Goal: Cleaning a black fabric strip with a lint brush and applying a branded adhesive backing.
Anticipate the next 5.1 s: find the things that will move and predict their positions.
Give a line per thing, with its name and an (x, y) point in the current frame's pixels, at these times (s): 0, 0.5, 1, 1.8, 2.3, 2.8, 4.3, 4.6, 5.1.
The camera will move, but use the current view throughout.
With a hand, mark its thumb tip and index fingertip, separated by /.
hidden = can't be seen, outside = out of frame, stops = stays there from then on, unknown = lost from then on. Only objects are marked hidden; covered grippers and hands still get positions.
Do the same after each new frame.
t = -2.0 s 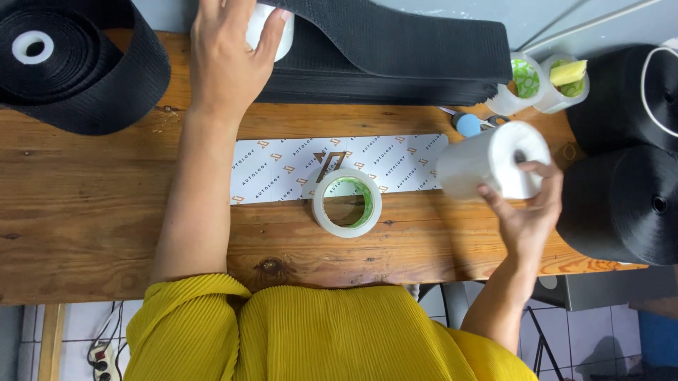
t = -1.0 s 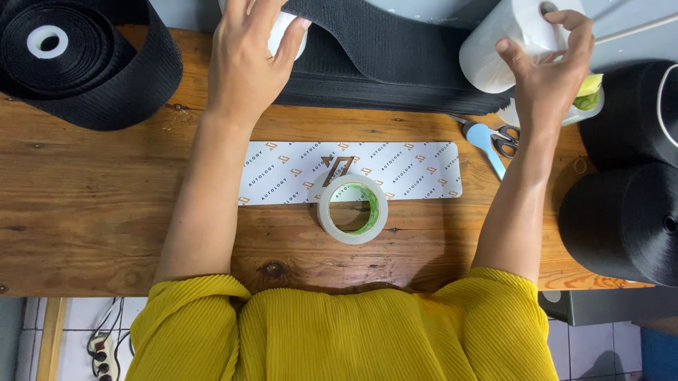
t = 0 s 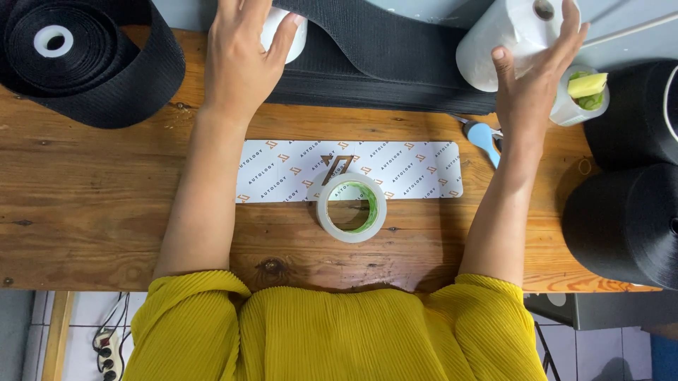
white plastic film roll: (281, 32) (279, 31) (277, 30) (269, 21) (271, 22) (266, 21) hidden (273, 17) (283, 23)
clear tape roll with green core: (352, 206) (352, 206) (350, 209) (423, 30) (407, 34) stops
cut black fabric strip: (387, 47) (386, 44) (383, 44) (355, 31) (344, 34) (326, 17) (350, 33) (355, 30) (349, 46)
right hand: (497, 54)/(565, 4) (399, 164)/(395, 120) (367, 250)/(345, 212) (420, 60)/(439, 60) (390, 65)/(421, 39) (336, 94)/(338, 46) (334, 83)/(327, 49) stops

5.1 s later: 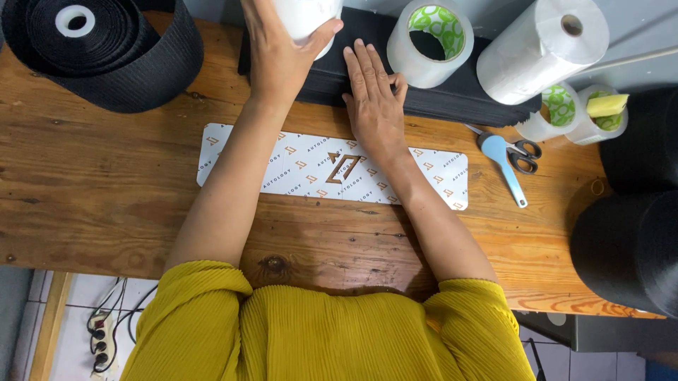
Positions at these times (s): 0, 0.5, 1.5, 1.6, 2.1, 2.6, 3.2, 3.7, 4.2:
black fabric roll with loose end: (100, 44) (100, 44) (100, 44) (100, 44) (100, 44) (114, 53) (114, 53) (115, 52) (121, 57)
left hand: (340, 20)/outside (303, 121)/(296, 86) (286, 144)/(288, 115) (263, 114)/(262, 87) (34, 42)/outside (71, 64)/(27, 27) (56, 48)/(4, 20) (57, 80)/outside (117, 118)/(88, 72)
right hand: (351, 88)/(349, 51) (350, 91)/(349, 51) (346, 177)/(347, 142) (346, 177)/(346, 141) (345, 172)/(344, 136) (348, 166)/(348, 134) (351, 164)/(350, 131) (353, 165)/(351, 132) (356, 164)/(356, 131)

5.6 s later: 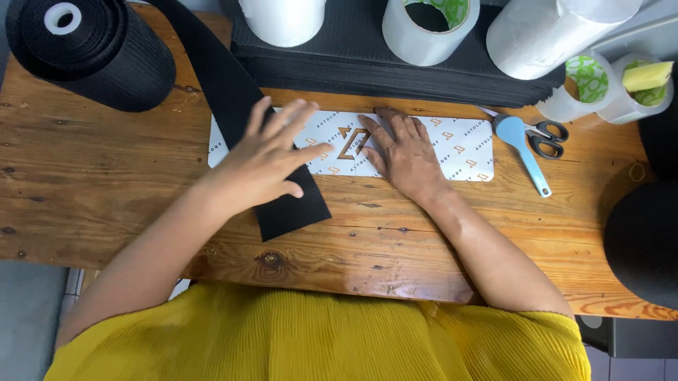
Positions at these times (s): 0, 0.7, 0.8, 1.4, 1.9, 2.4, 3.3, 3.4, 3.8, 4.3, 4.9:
black fabric roll with loose end: (93, 48) (97, 50) (96, 52) (81, 55) (88, 55) (87, 58) (89, 66) (87, 67) (87, 69) (90, 70) (94, 68)
white Autology branded backing card: (352, 144) (359, 141) (361, 145) (420, 130) (475, 132) (505, 108) (431, 125) (438, 122) (438, 130) (387, 148) (378, 137)
left hand: (296, 193)/(325, 148) (344, 126)/(338, 116) (343, 127)/(340, 116) (333, 131)/(335, 116) (340, 121)/(335, 116) (343, 128)/(337, 126) (348, 137)/(344, 131) (348, 137)/(344, 131) (351, 142)/(348, 139) (355, 143)/(354, 139) (354, 128)/(345, 130)
right hand: (364, 148)/(363, 115) (383, 150)/(388, 117) (378, 143)/(392, 120) (435, 119)/(459, 99) (510, 125)/(538, 102) (546, 136)/(594, 126) (468, 130)/(501, 131) (472, 129)/(505, 132) (459, 136)/(486, 132) (393, 152)/(403, 144) (435, 157)/(434, 147)

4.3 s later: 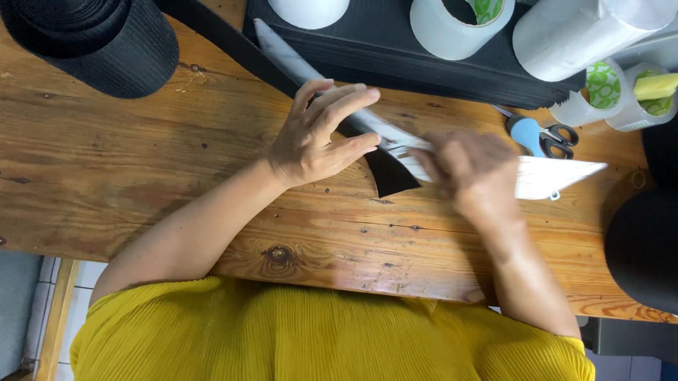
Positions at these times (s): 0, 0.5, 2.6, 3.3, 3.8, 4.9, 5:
black fabric roll with loose end: (93, 38) (99, 36) (120, 70) (71, 67) (103, 67) stops
white Autology branded backing card: (403, 143) (393, 131) (357, 77) (374, 75) (390, 64) (389, 56) (390, 55)
left hand: (378, 136)/(380, 133) (378, 120)/(371, 122) unknown
right hand: (417, 148)/(430, 140) (457, 155)/(456, 145) (518, 117)/(482, 104) (497, 108)/(493, 94) (508, 103)/(558, 78) (507, 112)/(523, 112) (514, 108)/(527, 107)

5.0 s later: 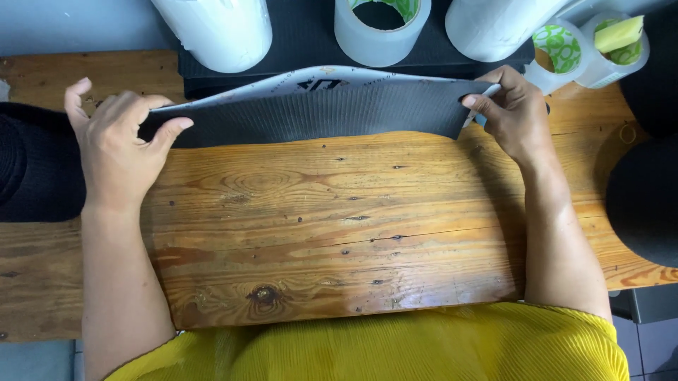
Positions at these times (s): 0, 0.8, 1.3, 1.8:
black fabric roll with loose end: (38, 164) (32, 168) (34, 167) (22, 164)
white Autology branded backing card: (321, 79) (320, 92) (319, 86) (316, 93)
left hand: (194, 117)/(164, 115) (191, 113)/(165, 118) (190, 114)/(161, 116) (168, 113)/(133, 128)
right hand: (463, 98)/(476, 94) (454, 117)/(459, 111) (450, 122)/(459, 115) (463, 120)/(471, 116)

